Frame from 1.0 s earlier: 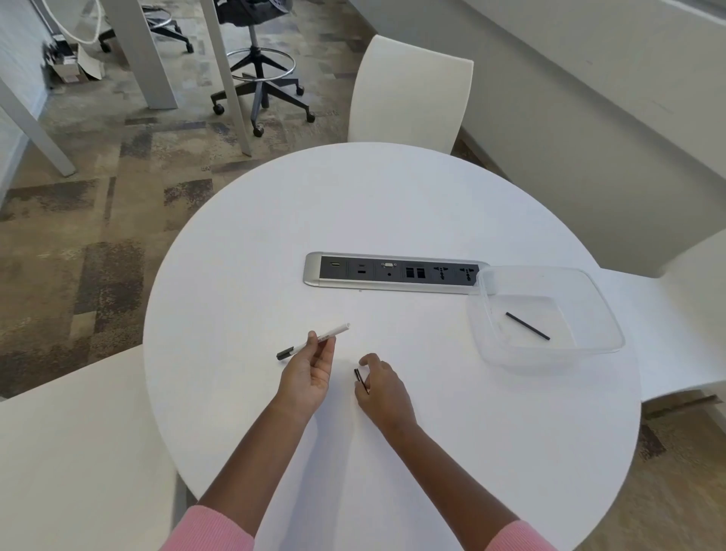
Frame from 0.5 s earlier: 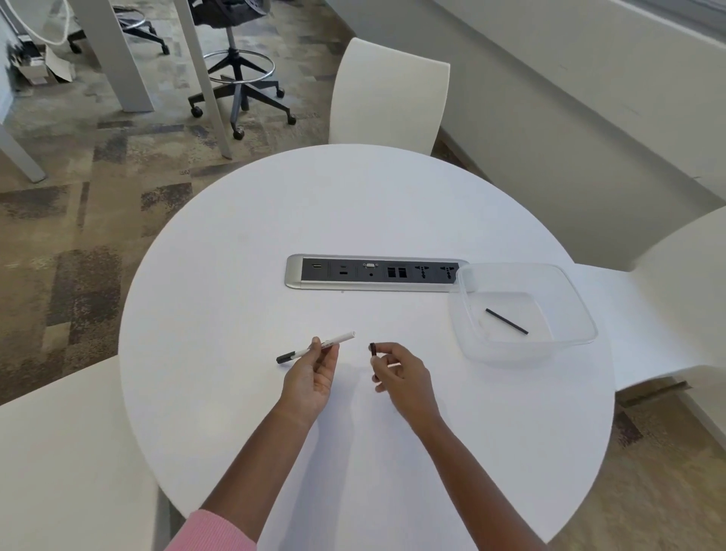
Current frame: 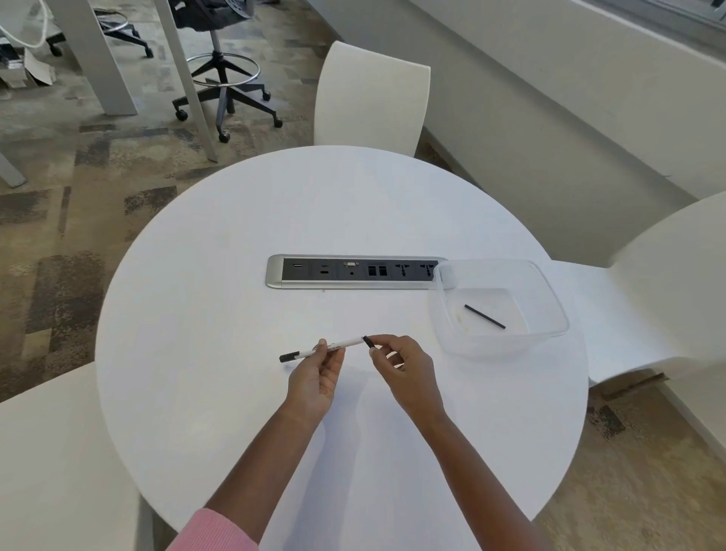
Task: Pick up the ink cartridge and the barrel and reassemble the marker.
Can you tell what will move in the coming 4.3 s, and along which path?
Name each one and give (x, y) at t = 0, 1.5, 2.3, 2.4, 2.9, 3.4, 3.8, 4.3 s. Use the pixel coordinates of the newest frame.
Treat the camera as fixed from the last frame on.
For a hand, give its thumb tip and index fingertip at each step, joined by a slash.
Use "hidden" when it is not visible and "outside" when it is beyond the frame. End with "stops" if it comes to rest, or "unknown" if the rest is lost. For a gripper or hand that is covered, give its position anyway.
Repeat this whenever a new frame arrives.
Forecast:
white marker barrel with black cap: (322, 349) (345, 337) (336, 344) (336, 344) (336, 342) (337, 335) (332, 334) (342, 322)
ink cartridge with black end: (372, 345) (407, 352) (393, 351) (394, 352) (392, 354) (395, 357) (389, 348) (396, 349)
left hand: (330, 344)/(330, 343) (353, 331)/(354, 331) (345, 337)/(347, 338) (343, 337)/(347, 338) (373, 341)/(377, 344) (375, 339)/(380, 343) (370, 334)/(376, 339) (381, 332)/(386, 335)
right hand: (377, 348)/(365, 338) (418, 324)/(403, 333) (399, 354)/(393, 348) (399, 358)/(393, 350) (399, 353)/(395, 358) (398, 347)/(399, 376) (394, 347)/(394, 351) (403, 346)/(402, 371)

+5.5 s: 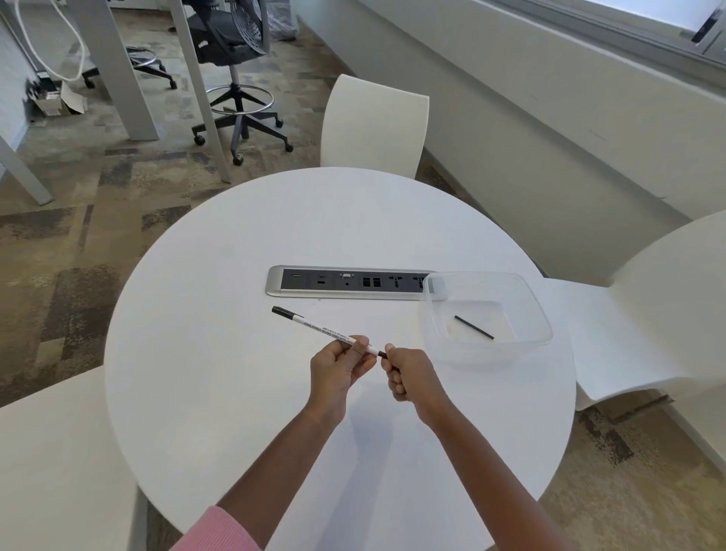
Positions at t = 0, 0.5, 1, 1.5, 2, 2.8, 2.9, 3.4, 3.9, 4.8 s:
white marker barrel with black cap: (326, 332) (318, 335) (325, 335) (331, 339) (329, 338) (339, 340) (343, 339) (350, 345) (366, 352) (363, 358)
ink cartridge with black end: (382, 356) (377, 356) (380, 359) (382, 361) (383, 364) (378, 383) (377, 385) (374, 397) (369, 405) (365, 403)
left hand: (364, 338)/(368, 342) (358, 340)/(361, 344) (364, 344)/(369, 345) (372, 352)/(375, 353) (368, 347)/(373, 349) (374, 358)/(379, 362) (377, 358)/(381, 363) (373, 368)/(372, 376) (369, 370)/(363, 374) (334, 375)/(322, 364)
right hand: (386, 346)/(389, 370) (374, 359)/(374, 358) (385, 356)/(378, 366) (385, 361)/(385, 381) (388, 355)/(381, 373) (384, 376)/(387, 393) (384, 378)/(386, 391) (378, 350)/(376, 363) (360, 354)/(373, 365) (354, 358)/(365, 346)

